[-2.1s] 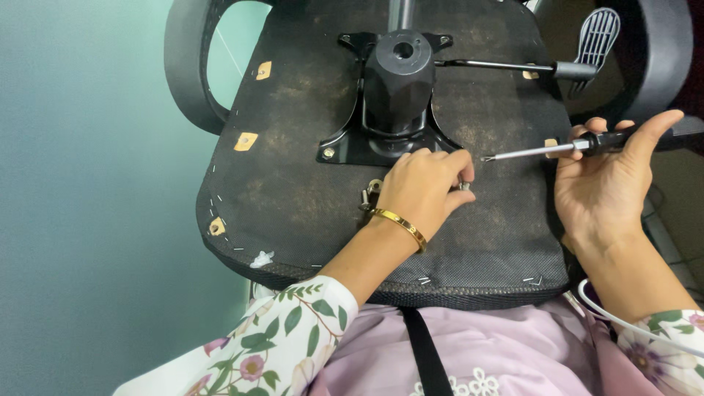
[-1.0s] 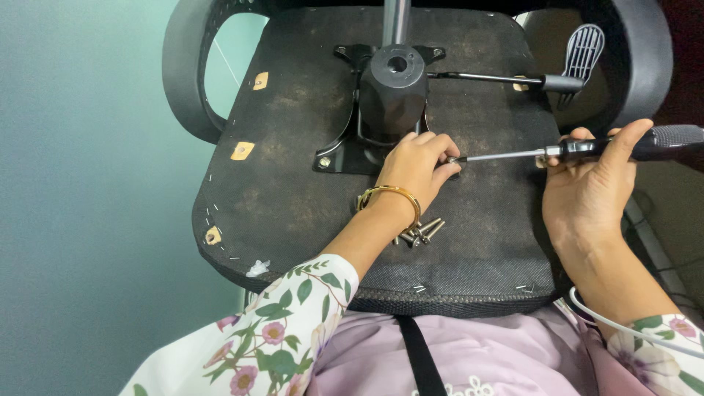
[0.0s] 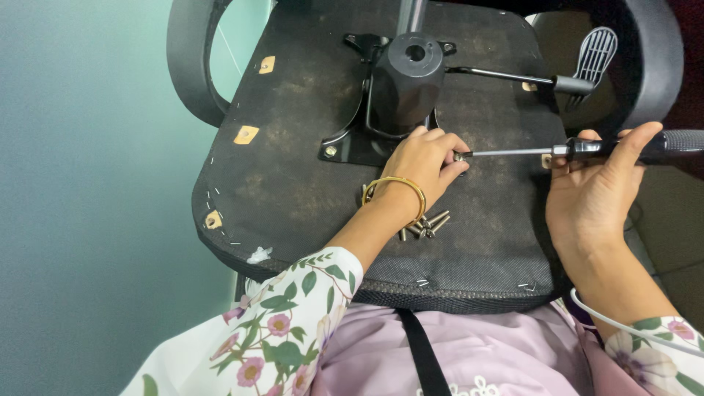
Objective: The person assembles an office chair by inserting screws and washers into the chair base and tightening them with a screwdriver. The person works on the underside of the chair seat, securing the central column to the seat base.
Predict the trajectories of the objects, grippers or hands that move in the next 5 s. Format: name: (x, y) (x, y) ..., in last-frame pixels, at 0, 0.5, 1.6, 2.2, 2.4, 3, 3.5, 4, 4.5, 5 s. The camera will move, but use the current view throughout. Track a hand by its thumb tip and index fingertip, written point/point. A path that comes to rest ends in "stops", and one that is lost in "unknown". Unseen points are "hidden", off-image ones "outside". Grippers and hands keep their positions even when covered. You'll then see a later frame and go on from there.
black-handled screwdriver: (579, 148) (581, 145) (523, 97) (530, 60) (516, 61) (513, 83) (512, 94) stops
right hand: (652, 136)/(618, 139) (638, 117)/(632, 125) (557, 43)/(657, 3) outside outside outside (578, 2)/outside (585, 17)/outside (629, 41)/(635, 10) (611, 26)/outside

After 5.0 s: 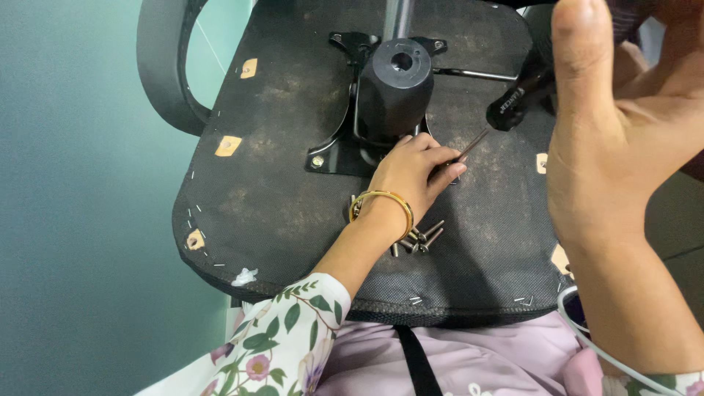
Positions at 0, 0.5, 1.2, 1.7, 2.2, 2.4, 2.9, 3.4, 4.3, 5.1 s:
black-handled screwdriver: (506, 111) (522, 110) (509, 107) (516, 106) (517, 101) (510, 98) (507, 102) (513, 102) (509, 95) (510, 95)
left hand: (464, 167)/(456, 157) (462, 167)/(455, 156) (465, 165)/(456, 160) (470, 168)/(465, 143) (565, 58)/(529, 26) (536, 62)/(516, 58) (566, 83)/(529, 31) (550, 112)/(553, 15) (529, 103)/(526, 49) (527, 98)/(527, 37)
right hand: (608, 42)/outside (617, 24)/(599, 50) (599, 29)/(611, 4) (612, 29)/(619, 8) (652, 17)/(617, 6) (596, 9)/outside outside (583, 14)/outside (612, 22)/(590, 9) (585, 45)/outside

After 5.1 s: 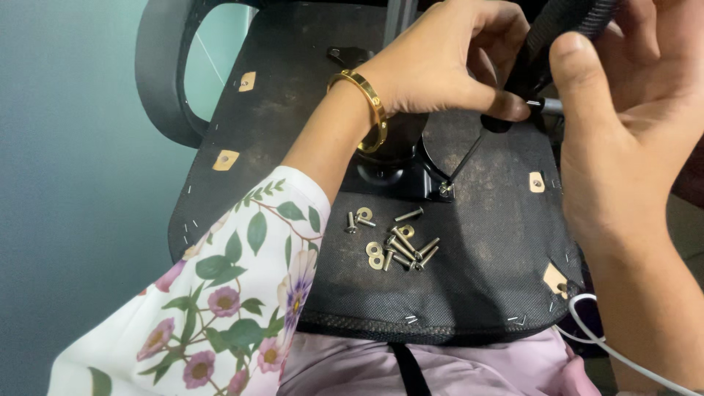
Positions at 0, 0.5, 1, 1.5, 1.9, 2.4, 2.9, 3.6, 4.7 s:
black-handled screwdriver: (503, 112) (483, 106) (479, 112) (497, 114) (480, 115) (477, 109) (479, 111) (474, 111) (481, 111)
left hand: (519, 114)/(518, 56) (524, 100)/(503, 39) (532, 111)/(501, 76) (518, 113)/(520, 69) (527, 107)/(504, 66) (503, 98)/(504, 18) (527, 96)/(521, 10) (521, 93)/outside (513, 97)/(510, 5)
right hand: (571, 66)/(607, 6) (444, 201)/(449, 169) (442, 191)/(448, 173) (446, 194)/(445, 169) (440, 195)/(445, 172) (442, 193)/(446, 175) (439, 197)/(443, 177) (438, 199)/(442, 184) (436, 201)/(450, 194)

